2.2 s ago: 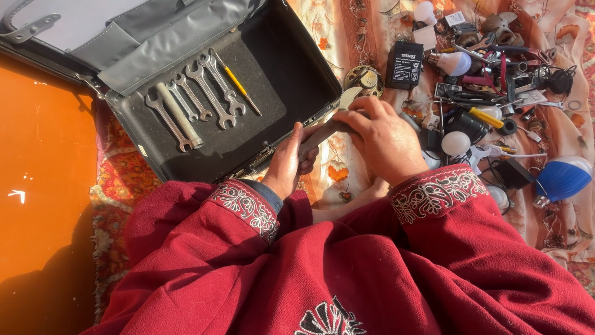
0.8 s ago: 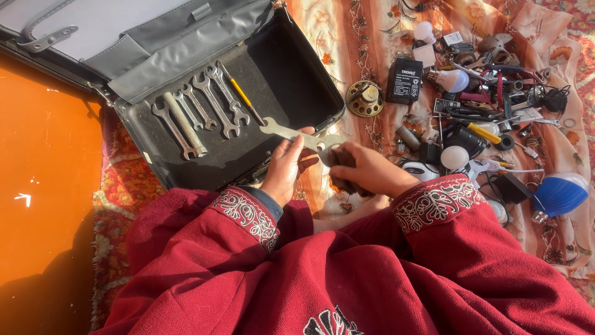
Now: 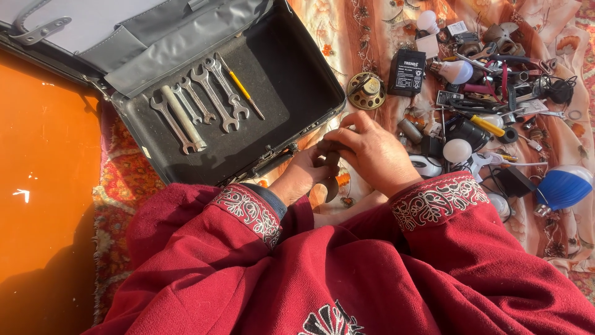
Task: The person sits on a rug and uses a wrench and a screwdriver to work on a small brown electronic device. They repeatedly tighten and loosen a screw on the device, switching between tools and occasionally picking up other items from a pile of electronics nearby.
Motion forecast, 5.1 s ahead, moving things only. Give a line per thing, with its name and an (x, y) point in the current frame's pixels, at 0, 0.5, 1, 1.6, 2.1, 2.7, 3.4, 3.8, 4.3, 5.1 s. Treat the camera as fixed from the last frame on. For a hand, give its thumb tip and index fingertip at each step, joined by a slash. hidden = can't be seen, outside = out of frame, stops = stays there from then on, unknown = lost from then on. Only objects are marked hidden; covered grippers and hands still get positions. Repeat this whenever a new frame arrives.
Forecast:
flat silver multi-size spanner: (331, 169) (331, 149) (334, 157) (330, 145) (340, 153) (321, 174) (327, 152) (331, 160) (321, 145) (200, 113)
brown piece of sandpaper: (328, 151) (405, 101) (347, 136) (331, 146) (383, 113) (321, 156) (385, 114) (343, 135) hidden hidden
left hand: (334, 168)/(336, 152) (342, 168)/(341, 142) (338, 170)/(344, 149) (334, 163)/(337, 131) (335, 166)/(345, 143) (324, 158)/(329, 150) (329, 162)/(330, 148) (334, 167)/(337, 156) (324, 150)/(323, 132) (219, 125)/(206, 123)
right hand: (342, 151)/(327, 137) (401, 107)/(406, 79) (348, 140)/(335, 120) (338, 148)/(325, 131) (382, 120)/(376, 99) (332, 160)/(318, 148) (381, 124)/(376, 101) (351, 143)/(339, 125) (345, 149)/(346, 136) (226, 141)/(227, 134)

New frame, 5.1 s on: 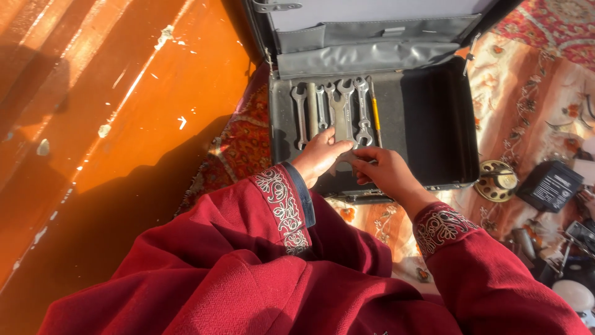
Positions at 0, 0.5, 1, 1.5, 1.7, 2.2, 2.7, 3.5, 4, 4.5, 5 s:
flat silver multi-size spanner: (343, 126) (292, 105) (288, 103) (287, 104) (287, 103) (287, 116) stops
left hand: (353, 144)/(334, 133) (315, 118)/(292, 113) (312, 113)/(292, 113) (312, 107)/(291, 111) (317, 111)/(294, 110) (413, 174)/(403, 158) (490, 258)/(492, 246) (484, 245)/(484, 245) (478, 251)/(475, 247) (471, 247)/(471, 247) (479, 251)/(479, 249)
right hand: (354, 162)/(354, 154) (319, 136)/(317, 137) (315, 142)/(314, 142) (296, 153)/(300, 149) (297, 154)/(303, 147) (398, 196)/(399, 183) (573, 259)/(566, 246) outside outside outside outside

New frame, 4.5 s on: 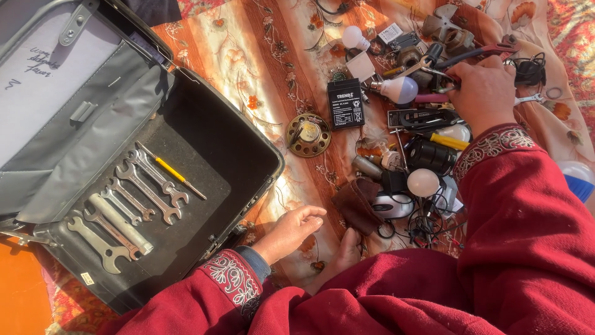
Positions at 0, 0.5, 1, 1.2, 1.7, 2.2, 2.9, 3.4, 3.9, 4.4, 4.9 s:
brown piece of sandpaper: (357, 205) (357, 205) (357, 205) (357, 205) (357, 205) (357, 205) (357, 205) (347, 198) (338, 191) (312, 248) (311, 307)
T-handle socket wrench: hidden hidden hidden hidden hidden hidden (377, 174) (273, 250) (260, 235) (264, 244) (295, 283)
long silver locking pliers: hidden hidden (404, 151) (373, 148) (377, 156) stops
left hand: (320, 221)/(327, 214) (319, 227)/(326, 217) (297, 207)/(311, 204) (289, 204)/(292, 200) (290, 215)/(286, 201) (298, 222)/(298, 208) (285, 226)/(292, 208) (250, 291)/(270, 287) (247, 268)/(262, 266) (251, 275)/(269, 274) (284, 296)/(297, 286)
right hand: (449, 90)/(450, 73) (435, 142)/(432, 134) (335, 215)/(320, 209) (305, 216)/(300, 212) (359, 140)/(362, 131) (452, 102)/(464, 94) (400, 178)/(398, 155) (314, 238)/(307, 215) (356, 186)/(359, 179) (340, 242)/(338, 243) (316, 277)/(324, 265)

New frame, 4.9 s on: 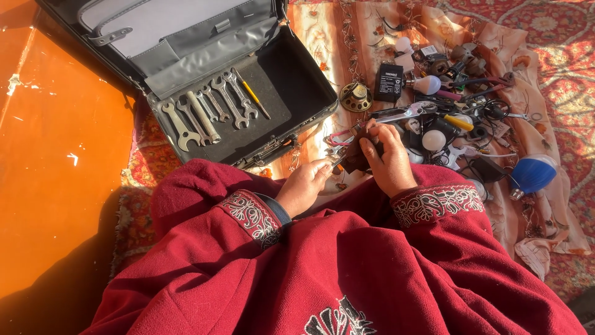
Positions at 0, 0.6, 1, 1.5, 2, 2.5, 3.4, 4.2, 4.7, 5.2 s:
brown piece of sandpaper: (359, 152) (356, 150) (373, 133) (366, 146) (363, 156) (373, 139) (380, 140) (371, 144) (381, 138) (366, 153)
T-handle socket wrench: (338, 161) (341, 143) (340, 129) (348, 152) (338, 130) (350, 159) (344, 137) (340, 129) (350, 153) (344, 132)
left hand: (330, 166)/(337, 169) (321, 157)/(327, 158) (312, 154)/(323, 156) (327, 163)/(333, 166) (313, 153)/(322, 156) (329, 163)/(340, 170) (320, 157)/(325, 151) (316, 152)/(321, 144) (329, 165)/(336, 157) (316, 154)/(322, 144)
right hand: (364, 140)/(370, 135) (356, 140)/(367, 134) (383, 130)/(392, 125) (361, 138)/(371, 128) (361, 156)/(368, 148) (368, 139)/(380, 127) (373, 138)/(381, 129) (364, 145)/(373, 134) (376, 134)/(390, 120) (361, 155)/(369, 144)

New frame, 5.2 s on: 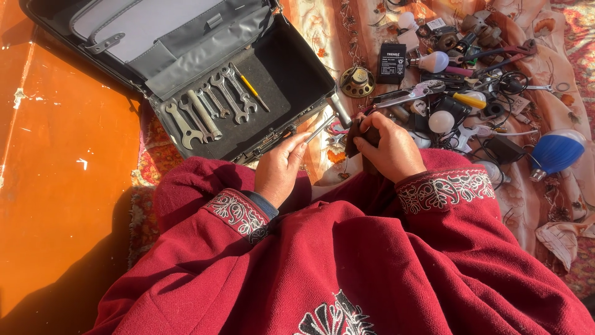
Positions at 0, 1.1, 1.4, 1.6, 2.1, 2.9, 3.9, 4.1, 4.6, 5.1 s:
brown piece of sandpaper: (361, 140) (366, 117) (370, 120) (371, 126) (367, 136) (354, 135) (350, 138) (348, 144) (365, 124) (360, 133)
T-handle socket wrench: (331, 119) (352, 140) (349, 134) (347, 130) (326, 119) (337, 137) (336, 125) (331, 117) (342, 137) (333, 123)
left hand: (303, 144)/(310, 133) (326, 158)/(332, 147) (325, 153)/(331, 144) (320, 151)/(325, 142) (303, 142)/(307, 132) (315, 156)/(320, 147) (313, 150)/(319, 137) (306, 144)/(312, 129) (324, 156)/(328, 142) (308, 148)/(314, 135)
right hand: (354, 142)/(363, 130) (371, 113)/(375, 88) (372, 113)/(377, 101) (365, 118)/(371, 106) (355, 139)/(358, 124) (350, 137)/(348, 125) (343, 142)/(341, 123) (341, 148)/(337, 131) (358, 127)/(361, 112) (354, 138)/(355, 120)

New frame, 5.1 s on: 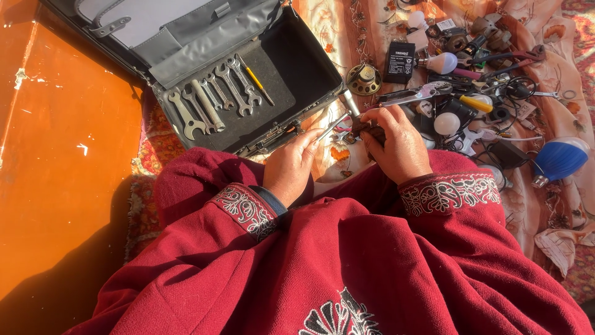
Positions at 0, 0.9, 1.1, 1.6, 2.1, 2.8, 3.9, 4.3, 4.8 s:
brown piece of sandpaper: (368, 130) (380, 124) (380, 127) (380, 140) (361, 125) (379, 145) (372, 126) (361, 138) (362, 121)
T-handle socket wrench: (341, 118) (354, 132) (352, 132) (341, 118) (364, 143) (357, 131) (347, 133) (331, 123) (342, 137)
left hand: (314, 143)/(322, 130) (322, 150)/(332, 139) (320, 152)/(330, 140) (309, 140)/(320, 130) (331, 158)/(342, 151) (324, 151)/(336, 143) (317, 149)/(326, 138) (302, 144)/(309, 134) (320, 154)/(325, 150)
right hand: (362, 135)/(363, 117) (376, 124)/(375, 107) (373, 126)/(373, 109) (372, 124)/(371, 110) (381, 132)/(371, 107) (376, 126)/(374, 104) (369, 126)/(367, 110) (360, 145)/(355, 129) (362, 132)/(357, 118)

